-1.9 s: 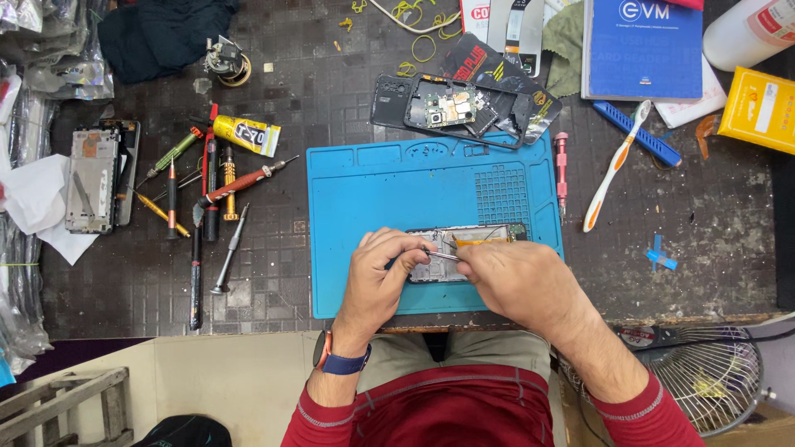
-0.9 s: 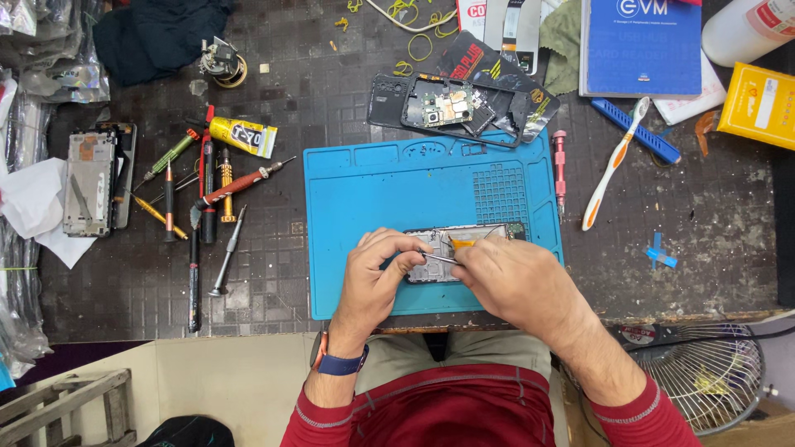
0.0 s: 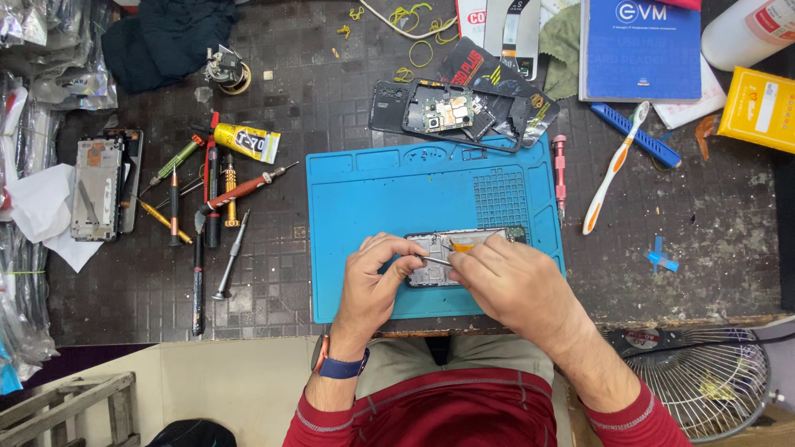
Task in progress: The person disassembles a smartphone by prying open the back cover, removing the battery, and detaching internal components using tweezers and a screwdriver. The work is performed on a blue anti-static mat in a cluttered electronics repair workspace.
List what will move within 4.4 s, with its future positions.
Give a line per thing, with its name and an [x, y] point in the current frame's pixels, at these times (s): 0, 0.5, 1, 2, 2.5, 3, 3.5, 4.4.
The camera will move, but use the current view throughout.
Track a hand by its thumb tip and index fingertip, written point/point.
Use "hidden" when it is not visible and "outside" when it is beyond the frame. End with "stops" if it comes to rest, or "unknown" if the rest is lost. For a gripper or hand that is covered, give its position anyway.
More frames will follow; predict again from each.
metal tweezers: [441, 262] [454, 267] [439, 264] [440, 276] [435, 277] [431, 275] [430, 275] [459, 251]
left hand: [422, 259]/[421, 255] [421, 259]/[422, 257] [422, 261]/[422, 257] [421, 266]/[417, 254] [425, 269]/[423, 257] [425, 267]/[426, 253] [428, 269]/[425, 260] [424, 267]/[415, 272]
right hand: [455, 279]/[457, 262] [454, 276]/[463, 264] [457, 275]/[456, 260] [437, 279]/[437, 260] [436, 279]/[440, 262] [425, 274]/[438, 256] [426, 269]/[439, 255] [453, 256]/[459, 244]

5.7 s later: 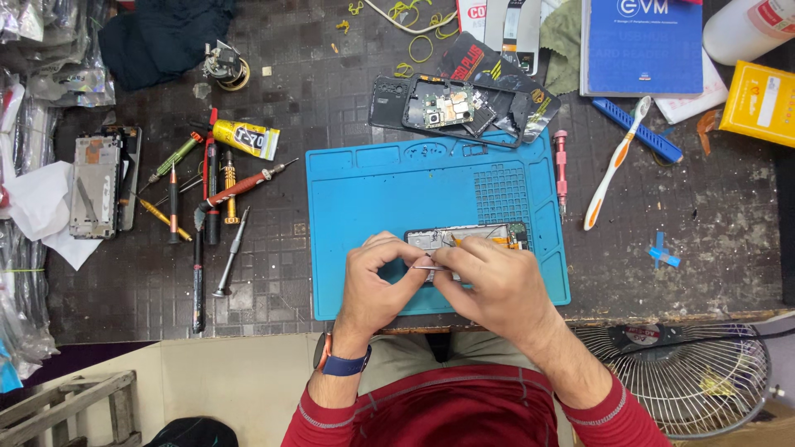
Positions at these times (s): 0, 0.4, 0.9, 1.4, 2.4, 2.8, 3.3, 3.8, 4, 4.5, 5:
metal tweezers: [435, 268] [494, 258] [556, 238] [548, 235] [569, 208] [571, 209] [572, 208] [558, 227] [548, 225] [491, 245] [567, 202]
left hand: [428, 262]/[425, 260] [399, 256]/[401, 262] [392, 211]/[398, 204] [397, 95]/[392, 82] [407, 109]/[407, 98] [439, 164]/[438, 157] [445, 174]/[434, 176] [449, 170]/[439, 171] stops
right hand: [440, 271]/[442, 258] [505, 261]/[500, 255] [546, 229]/[545, 235] [540, 227]/[541, 230] [567, 209]/[578, 233] [573, 211]/[580, 232] [571, 208]/[579, 229] [539, 213]/[554, 230] [531, 217]/[548, 229] [477, 284]/[491, 215] [538, 215]/[554, 197]

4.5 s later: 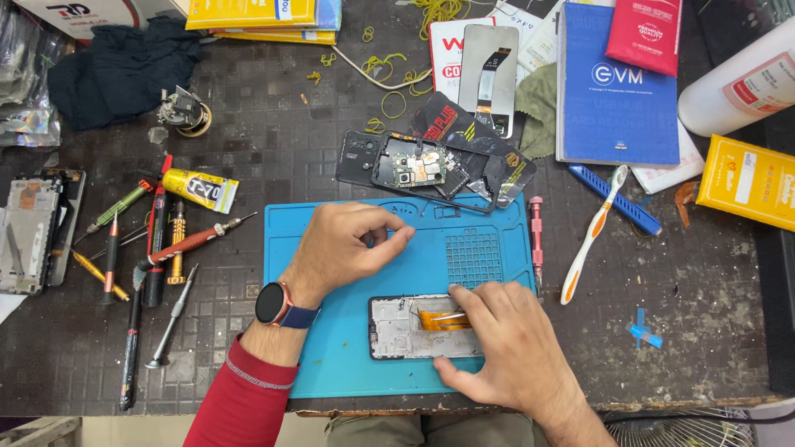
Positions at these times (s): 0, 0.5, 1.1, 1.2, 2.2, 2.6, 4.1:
metal tweezers: [455, 317] [531, 271] [554, 260] [554, 258] [589, 304] [560, 291] [559, 294]
pink screwdriver: [537, 240] [537, 240] [551, 232] [564, 231] [577, 238] stops
left hand: [408, 234]/[401, 231] [409, 235]/[401, 234] [416, 242]/[407, 243] [418, 243]/[408, 243] [428, 267]/[411, 266] [397, 308]/[396, 284] [377, 298]/[379, 286]
right hand: [441, 358]/[455, 284] [503, 283]/[518, 265] [542, 273]/[550, 252] [542, 275]/[553, 251] [583, 296]/[580, 268] [552, 282]/[549, 266] [549, 286]/[540, 269]

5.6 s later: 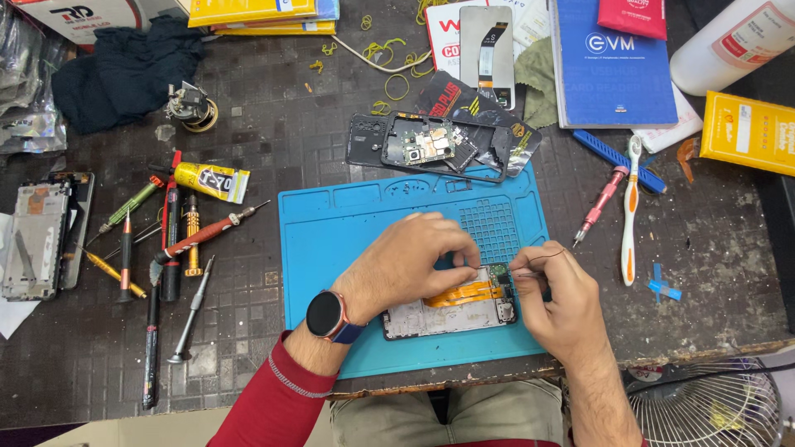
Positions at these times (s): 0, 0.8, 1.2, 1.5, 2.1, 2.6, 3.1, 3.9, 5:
metal tweezers: [527, 272] [576, 247] [453, 163] [449, 172] [465, 149] [493, 119] [498, 116] [524, 267] [468, 257]
left hand: [472, 278]/[468, 267] [470, 276]/[467, 269] [467, 278]/[462, 272] [466, 276]/[460, 271] [466, 276]/[463, 266] [458, 300]/[464, 270] [435, 317]/[463, 287] [460, 338]/[482, 282] [451, 266]/[441, 262]
right hand: [518, 268]/[521, 263] [544, 226]/[553, 220] [453, 162]/[459, 154] [448, 174]/[453, 164] [459, 157]/[465, 143] [503, 128]/[500, 124] [510, 126]/[507, 125] [521, 275]/[521, 255] [488, 266]/[479, 251]

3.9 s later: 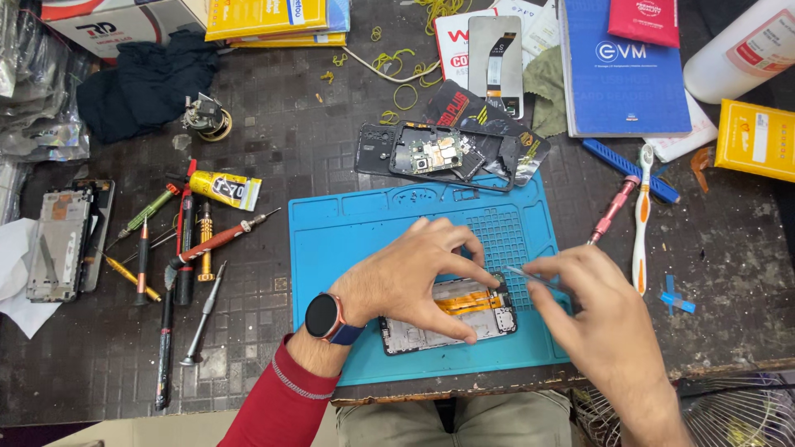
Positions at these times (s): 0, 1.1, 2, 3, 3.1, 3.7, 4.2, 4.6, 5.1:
metal tweezers: [534, 277] [477, 266] [504, 255] [527, 256] [524, 263] [540, 317] [534, 317] [524, 318] [524, 316]
left hand: [468, 347]/[491, 291] [460, 274]/[450, 270] [405, 233]/[391, 234] [442, 256]/[416, 256] [450, 265]/[427, 260] [463, 285]/[448, 274] [460, 290]/[453, 278] stops
right hand: [531, 285]/[531, 265] [497, 275]/[489, 260] [525, 259]/[527, 250] [533, 265]/[534, 248] [531, 272]/[533, 255] [537, 324]/[543, 313] [532, 324]/[538, 316] [523, 327]/[533, 321] [523, 324]/[533, 318]

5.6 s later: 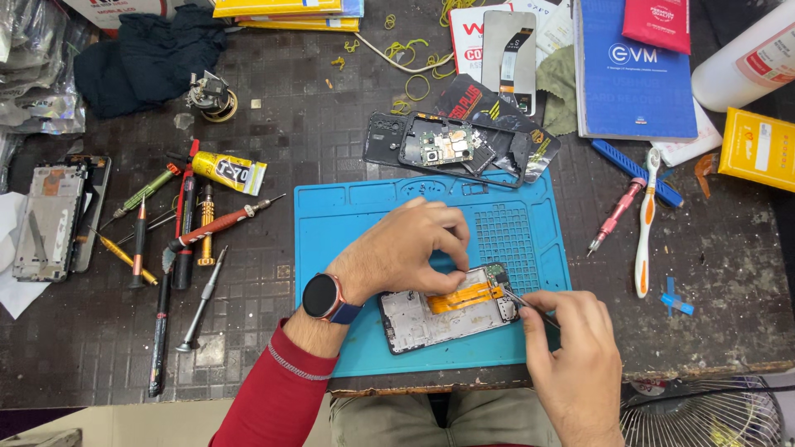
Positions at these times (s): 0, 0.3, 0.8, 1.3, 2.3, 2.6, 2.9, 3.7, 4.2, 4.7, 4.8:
metal tweezers: [529, 307] [570, 305] [696, 293] [601, 352] [578, 363] [570, 384] [554, 393] [578, 376] [596, 344] [574, 370] [572, 368]
opened phone frame with orange flex cable: [448, 309] [435, 311] stops
right hand: [527, 312]/[536, 301] [569, 311]/[570, 292] [682, 318]/[672, 320] [553, 346]/[564, 330] [525, 345]/[540, 334] [527, 359]/[541, 350] [520, 369]/[534, 363] [540, 348]/[563, 349] [559, 327]/[567, 317] [528, 349]/[552, 346] [527, 349]/[550, 346]

